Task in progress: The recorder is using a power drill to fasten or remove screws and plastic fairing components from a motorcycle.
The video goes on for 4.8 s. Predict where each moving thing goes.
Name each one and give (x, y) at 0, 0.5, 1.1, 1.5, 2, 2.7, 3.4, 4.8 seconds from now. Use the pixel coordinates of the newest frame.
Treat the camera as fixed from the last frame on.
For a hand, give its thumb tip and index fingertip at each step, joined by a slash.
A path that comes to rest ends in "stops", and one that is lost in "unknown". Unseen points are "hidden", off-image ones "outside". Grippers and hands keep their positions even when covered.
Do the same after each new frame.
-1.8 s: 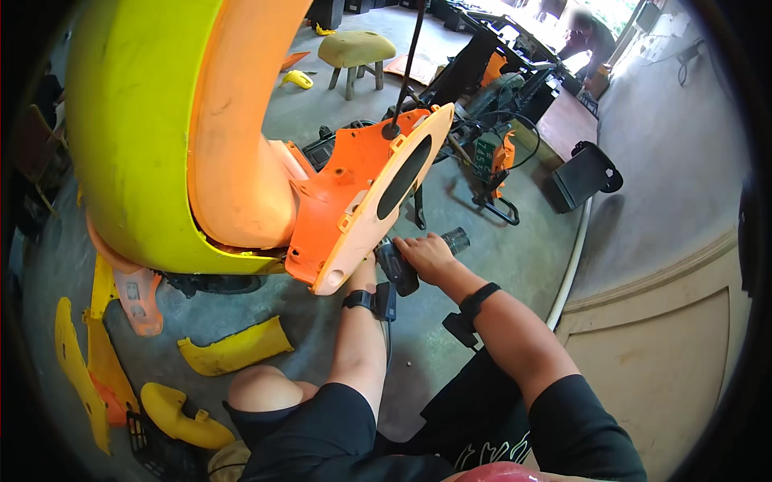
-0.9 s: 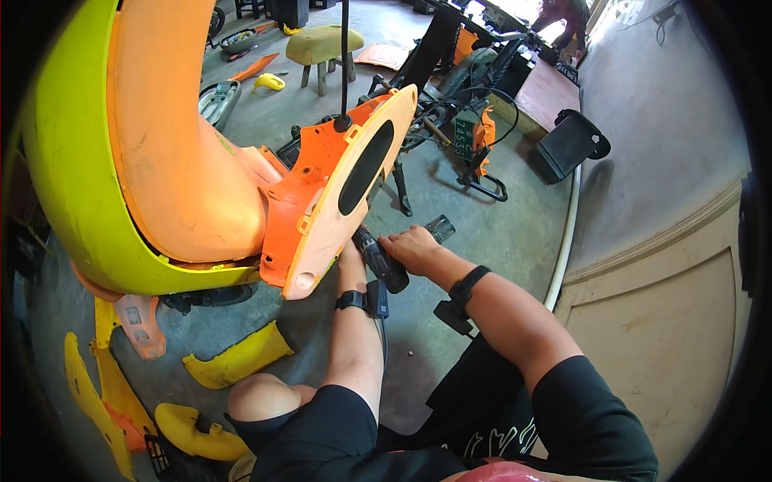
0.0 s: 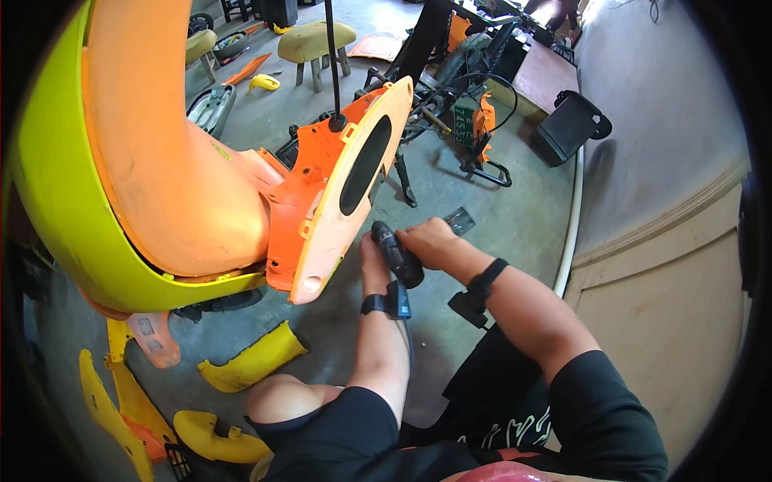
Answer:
blue cordless drill: (401, 255) (463, 263) (451, 216) (444, 206) (417, 231) (450, 210) (463, 209) (429, 223)
handful of small dark screws: hidden hidden hidden hidden hidden (408, 232) (423, 230) (384, 231)
left hand: (374, 229)/(387, 235) (440, 239)/(467, 236) (435, 209)/(436, 214) (418, 247)/(423, 243) (385, 216)/(404, 221) (397, 208)/(411, 211) (416, 206)/(427, 211) (377, 203)/(384, 216)
right hand: (416, 250)/(406, 240) (492, 279)/(486, 234) (494, 201)/(482, 193) (472, 214)/(457, 187) (440, 234)/(420, 209) (442, 231)/(436, 225) (458, 220)/(447, 220) (422, 231)/(410, 229)

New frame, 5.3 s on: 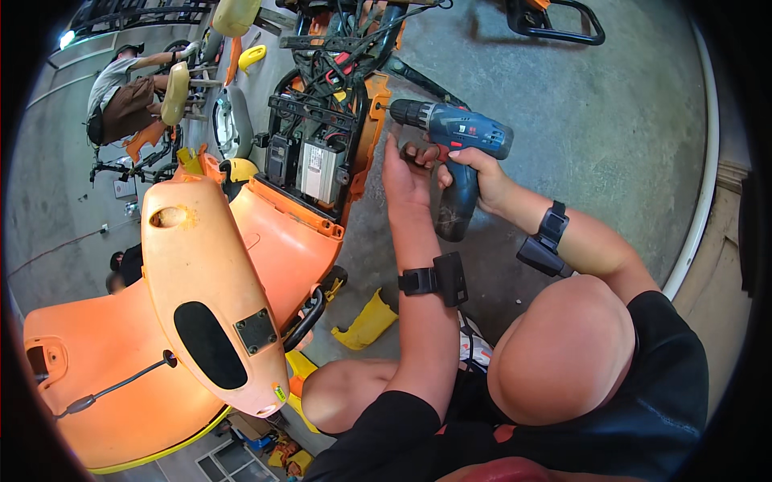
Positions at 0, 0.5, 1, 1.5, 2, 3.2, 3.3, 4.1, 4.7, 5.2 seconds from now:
blue cordless drill: (466, 133) (467, 132) (467, 132) (466, 131) (510, 108) (478, 41) (478, 40) (487, 30) (487, 34) (588, 105)
handful of small dark screws: (417, 161) (418, 163) (429, 159) (439, 155) (447, 152) (441, 174) (440, 173) (409, 62) (445, 98) (473, 130)
left hand: (385, 136)/(406, 151) (384, 135)/(405, 150) (378, 115)/(404, 107) (369, 110)/(393, 94) (428, 127)/(436, 126) (429, 152)/(437, 149) (429, 149)/(437, 146) (392, 36)/(409, 36) (432, 29)/(423, 22) (470, 112)/(478, 109)
right hand: (454, 151)/(439, 154) (454, 151)/(439, 150) (456, 154)/(438, 148) (452, 152)/(437, 156) (497, 122)/(479, 120) (461, 52)/(447, 48) (461, 51)/(447, 47) (467, 36)/(459, 45) (471, 44)/(459, 51) (579, 126)/(563, 111)

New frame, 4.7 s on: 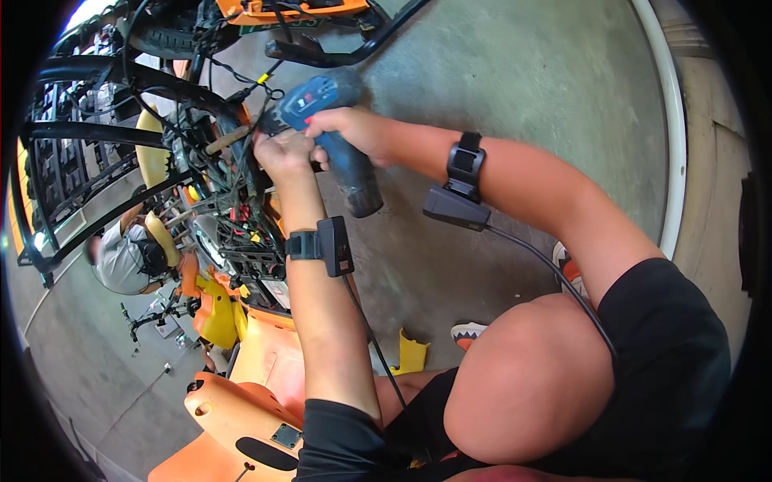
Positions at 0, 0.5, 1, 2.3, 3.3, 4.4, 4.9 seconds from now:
blue cordless drill: (318, 104) (462, 96) (518, 103) (545, 105) (544, 116) (544, 122) (545, 123)
long orange side fairing panel: (301, 244) (301, 244) (301, 244) (301, 244) (308, 241) (309, 225) (302, 228)
handful of small dark screws: (340, 170) (382, 181) (408, 211) (362, 228) (343, 237) (353, 234) hidden
left hand: (288, 118)/(280, 112) (370, 166)/(375, 158) (395, 178)/(412, 191) (330, 216)/(349, 223) (308, 239)/(316, 223) (313, 238)/(328, 225) (304, 147)/(276, 155)
right hand: (310, 131)/(307, 143) (463, 131)/(440, 121) (542, 126)/(532, 72) (571, 133)/(563, 78) (563, 142)/(561, 89) (566, 149)/(566, 94) (567, 157)/(568, 98)

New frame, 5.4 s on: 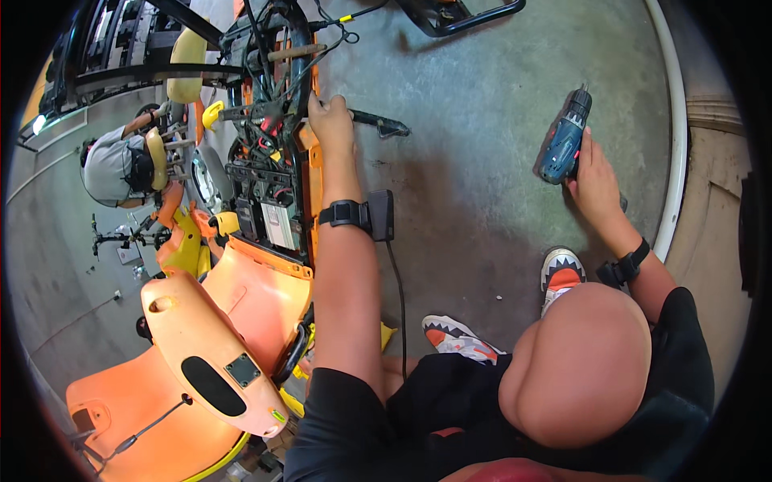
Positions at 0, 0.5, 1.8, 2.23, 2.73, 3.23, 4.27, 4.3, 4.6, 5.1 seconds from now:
long orange side fairing panel: (312, 163) (310, 160) (327, 154) (314, 157) (335, 143) (348, 139) (331, 122) stops
handful of small dark screws: hidden hidden hidden hidden hidden hidden (352, 208) (349, 213) (339, 229) hidden
left hand: (339, 97)/(310, 88) (339, 86)/(322, 83) (338, 91)/(307, 83) (346, 168)/(346, 163) (338, 185)/(337, 192) (351, 176)/(349, 183) (321, 192)/(331, 187) (315, 195)/(327, 188) (295, 214)/(316, 208) (321, 195)/(341, 194)
right hand: (575, 180)/(590, 128) (575, 176)/(590, 125) (572, 174)/(585, 123) (566, 171)/(578, 123) (579, 170)/(588, 122) (576, 173)/(588, 124) (579, 170)/(588, 121) (579, 169)/(588, 121) (578, 166)/(588, 120) (574, 160)/(581, 118)

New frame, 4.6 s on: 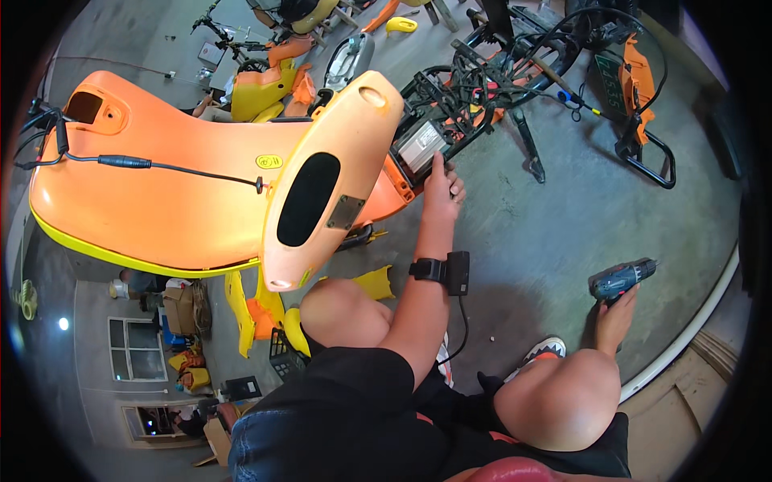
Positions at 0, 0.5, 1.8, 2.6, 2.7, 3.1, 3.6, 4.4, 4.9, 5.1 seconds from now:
blue cordless drill: (619, 280) (615, 279) (561, 428) (592, 470) (595, 473) (622, 466) outside outside (357, 454) (378, 476)
handful of small dark screws: (452, 194) hidden hidden hidden hidden hidden (168, 411) (169, 355) (142, 279) (132, 255)
left hand: (435, 155)/(452, 166) (463, 162)/(475, 175) (492, 400)/(471, 415) unknown
right hand: (609, 305)/(640, 284) (607, 300)/(635, 280) (543, 443)/(549, 441) (572, 474)/(577, 468) (579, 481)/(587, 472) outside/(613, 471) unknown

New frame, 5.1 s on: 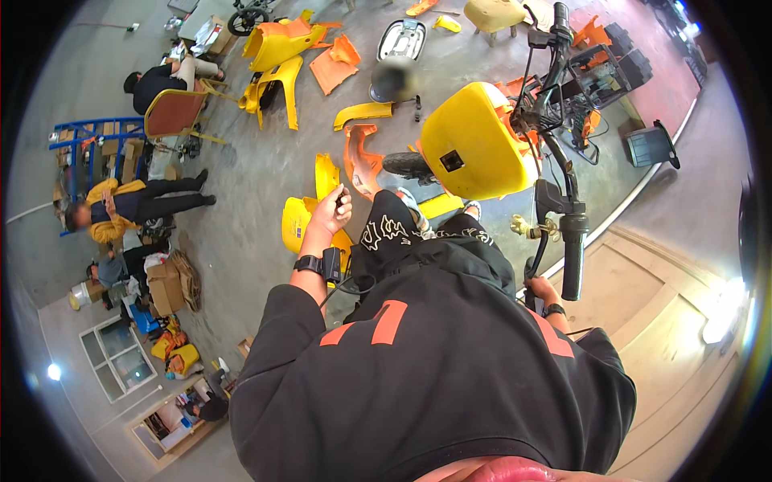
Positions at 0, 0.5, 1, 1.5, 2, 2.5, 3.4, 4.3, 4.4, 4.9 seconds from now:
blue cordless drill: (531, 272) (512, 299) (429, 316) (403, 342) (407, 323) (431, 308) (489, 319) (496, 317) (501, 307) (473, 260)
handful of small dark screws: (339, 205) (339, 134) hidden hidden hidden hidden hidden hidden hidden hidden
left hand: (340, 184)/(343, 190) (340, 118)/(343, 124) (366, 103)/(370, 109) (374, 89)/(379, 90) (365, 120)/(369, 123) (363, 149)/(366, 152) (504, 156)/(519, 143) (485, 175)/(497, 164) (420, 210)/(422, 211) (326, 251)/(331, 252)
right hand: (525, 281)/(526, 284) (499, 313)/(503, 316) (413, 322)/(417, 329) (388, 340)/(392, 350) (390, 322)/(394, 332) (415, 310)/(423, 320) (479, 321)/(478, 326) (489, 327)/(494, 326) (492, 317)/(497, 315) (459, 290)/(469, 251)

